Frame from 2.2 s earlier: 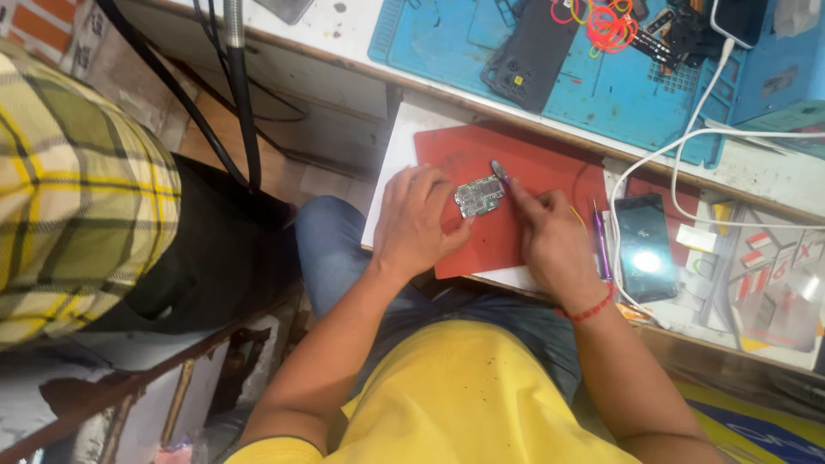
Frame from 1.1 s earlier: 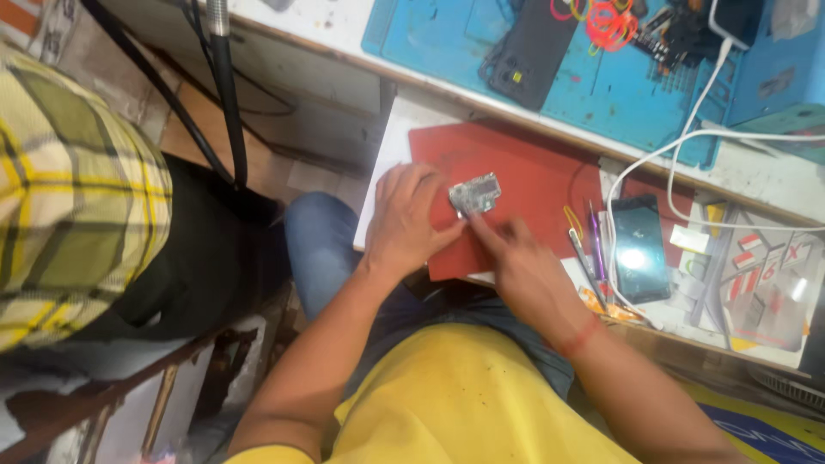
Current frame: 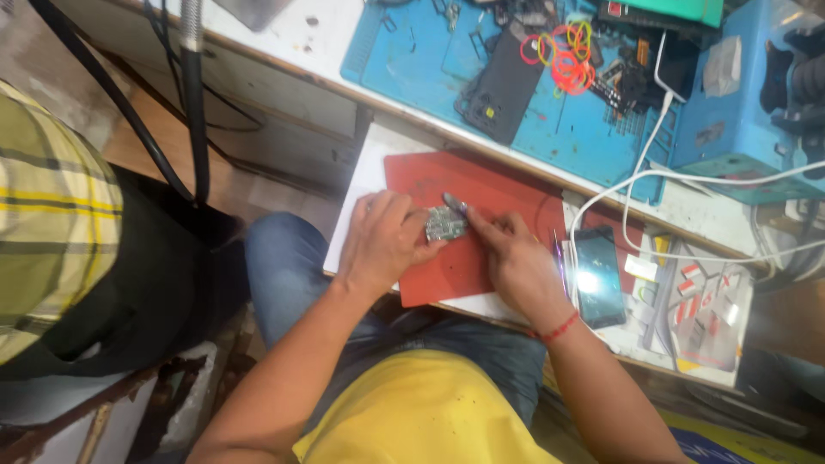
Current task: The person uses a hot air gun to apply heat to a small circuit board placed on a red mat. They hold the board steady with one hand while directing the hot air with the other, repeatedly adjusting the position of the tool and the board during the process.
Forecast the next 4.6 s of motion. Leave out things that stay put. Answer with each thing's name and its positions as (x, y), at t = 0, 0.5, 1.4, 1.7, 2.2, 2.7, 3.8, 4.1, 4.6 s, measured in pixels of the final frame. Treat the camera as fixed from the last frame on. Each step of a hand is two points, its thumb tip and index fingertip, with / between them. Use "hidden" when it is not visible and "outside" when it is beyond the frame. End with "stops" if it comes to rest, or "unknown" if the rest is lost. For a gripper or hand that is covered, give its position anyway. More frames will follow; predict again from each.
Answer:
purple and teal toothbrush: (465, 213) (477, 232) (454, 244) (454, 245) (466, 229) (466, 226) (454, 234) (451, 236) (445, 244)
right hand: (496, 250)/(471, 214) (501, 262)/(477, 224) (488, 282)/(461, 241) (487, 288)/(458, 243) (489, 269)/(469, 227) (493, 264)/(469, 220) (496, 280)/(473, 234) (487, 281)/(458, 236) (477, 279)/(448, 242)

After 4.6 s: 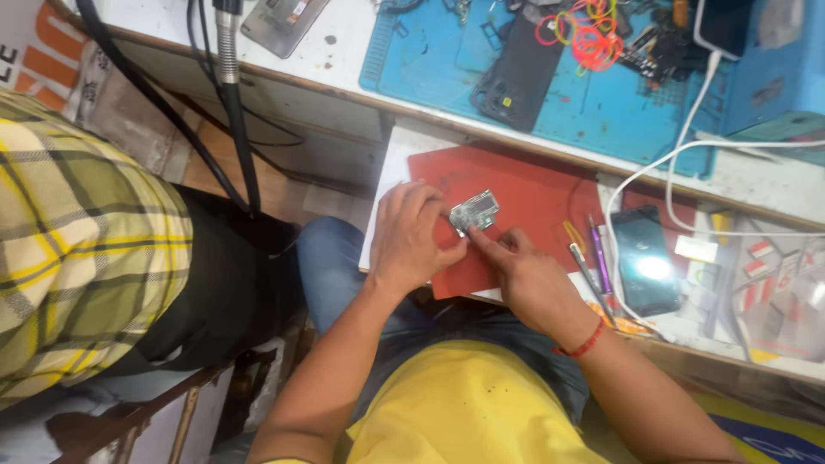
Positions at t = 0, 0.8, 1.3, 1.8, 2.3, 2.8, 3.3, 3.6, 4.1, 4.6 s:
purple and teal toothbrush: (469, 228) (481, 224) (482, 217) (486, 216) (489, 200) (487, 202) (484, 221) (464, 234) (539, 202) (562, 197)
black hot air gun with metal spring: (227, 13) (227, 13) (227, 13) (227, 13) (227, 13) (227, 13) (227, 13) (227, 13) (227, 13) outside
left hand: (461, 239)/(444, 209) (458, 240)/(440, 211) (458, 239)/(438, 217) (456, 243)/(440, 211) (457, 243)/(440, 211) (456, 243)/(440, 213) (456, 242)/(440, 210) (453, 241)/(438, 210) (262, 33)/(194, 6) outside
right hand: (505, 260)/(472, 225) (512, 257)/(481, 221) (512, 252)/(483, 217) (514, 257)/(488, 220) (519, 247)/(493, 203) (518, 249)/(491, 205) (518, 259)/(488, 218) (503, 267)/(467, 228) (549, 243)/(553, 212) (536, 242)/(550, 214)

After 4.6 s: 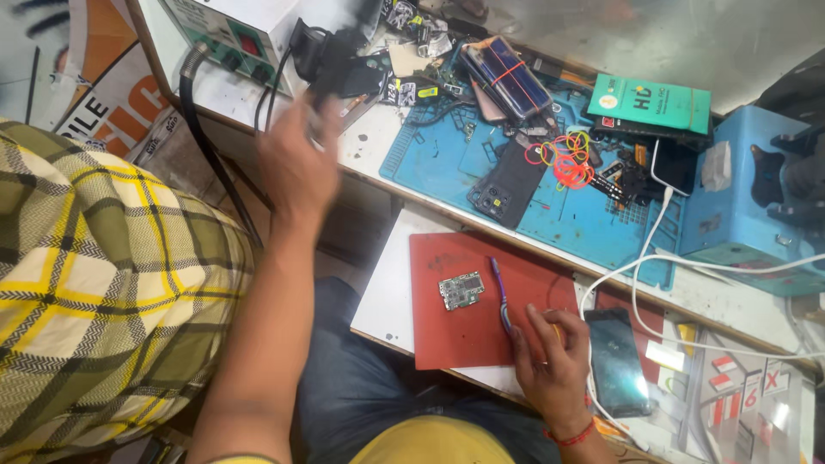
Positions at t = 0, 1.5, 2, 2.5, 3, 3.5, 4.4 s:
black hot air gun with metal spring: (327, 77) (365, 307) (367, 324) (369, 318) (381, 326) (362, 306) (364, 315)
left hand: (334, 102)/(316, 100) (400, 293)/(404, 279) (404, 307)/(406, 292) (406, 303)/(405, 290) (416, 310)/(414, 297) (407, 295)/(403, 281) (410, 304)/(407, 290)
right hand: (514, 328)/(528, 303) (483, 306)/(481, 270) (481, 305)/(467, 274) (484, 306)/(472, 278) stops

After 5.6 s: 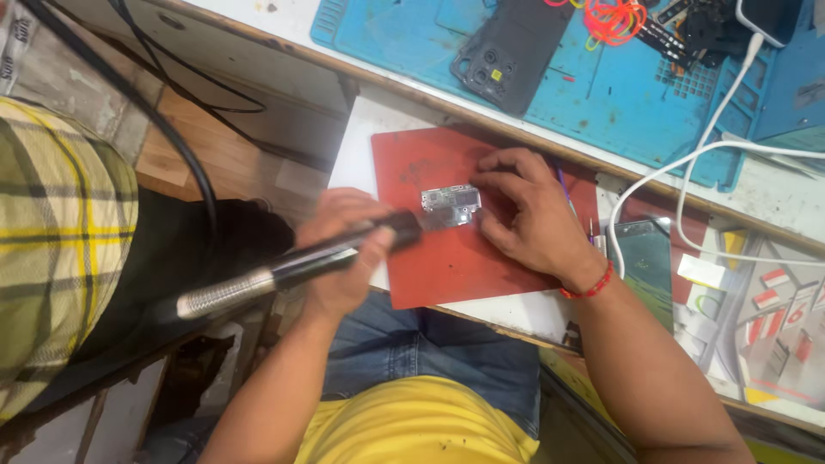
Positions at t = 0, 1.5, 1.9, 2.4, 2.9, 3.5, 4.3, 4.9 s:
black hot air gun with metal spring: (333, 254) (324, 251) (335, 261) (329, 253) (320, 246) (338, 261) (329, 256) (353, 258)
left hand: (385, 230)/(379, 208) (386, 228)/(384, 210) (392, 232)/(385, 213) (391, 227)/(383, 206) (379, 226)/(374, 206) (393, 235)/(386, 211) (390, 229)/(380, 209) (413, 240)/(401, 215)

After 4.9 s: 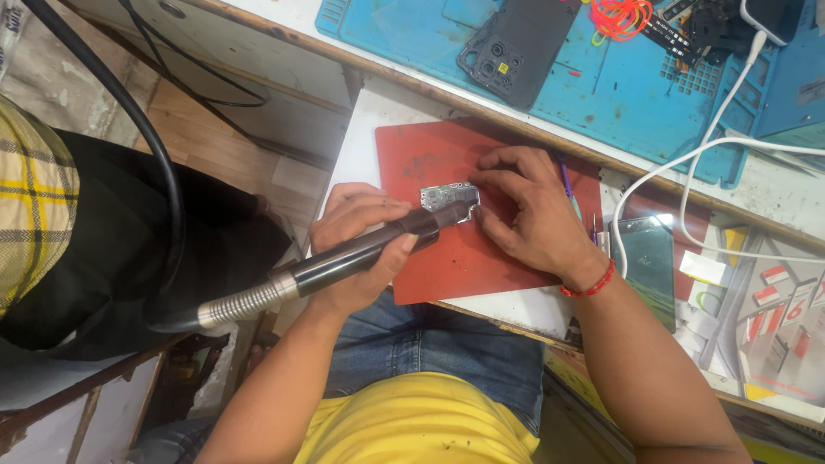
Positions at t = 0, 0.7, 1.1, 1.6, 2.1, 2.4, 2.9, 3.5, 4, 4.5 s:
black hot air gun with metal spring: (353, 255) (350, 259) (340, 258) (342, 265) (329, 254) (339, 265) (338, 266) (336, 254) (329, 262) (311, 253)
left hand: (414, 237)/(402, 212) (409, 236)/(398, 211) (398, 233)/(390, 212) (398, 239)/(389, 217) (389, 233)/(383, 216) (399, 242)/(391, 222) (397, 234)/(390, 214) (395, 229)/(388, 209) (382, 231)/(377, 216) (375, 232)/(369, 215)

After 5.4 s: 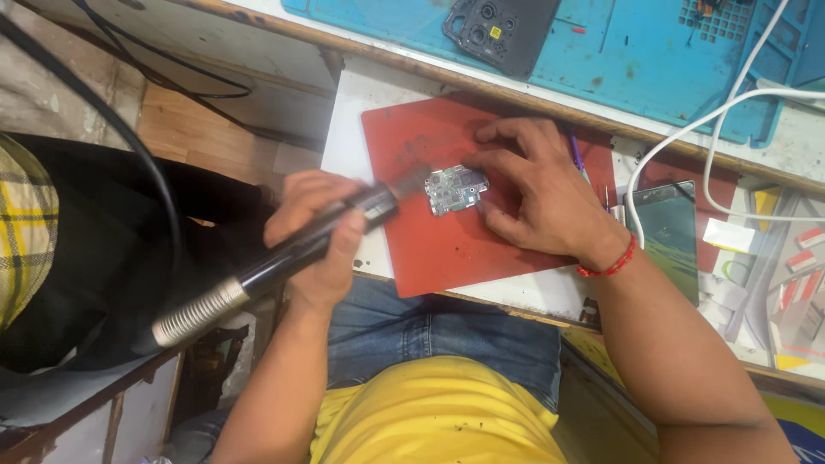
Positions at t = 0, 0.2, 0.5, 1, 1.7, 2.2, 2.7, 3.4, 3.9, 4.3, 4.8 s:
black hot air gun with metal spring: (307, 246) (314, 245) (318, 248) (322, 260) (328, 254) (320, 257) (318, 254) (312, 245) (307, 242) (312, 245) (310, 238)
left hand: (371, 219)/(361, 195) (379, 220)/(368, 201) (380, 219)/(368, 198) (387, 230)/(375, 203) (393, 227)/(376, 200) (384, 229)/(371, 199) (383, 226)/(371, 199) (375, 218)/(361, 197) (370, 215)/(359, 190) (383, 222)/(372, 198) (375, 209)/(365, 187)
right hand: (489, 210)/(471, 161) (488, 210)/(470, 161) (487, 214)/(467, 168) (488, 198)/(468, 163) (480, 198)/(469, 160) (483, 187)/(475, 151) stops

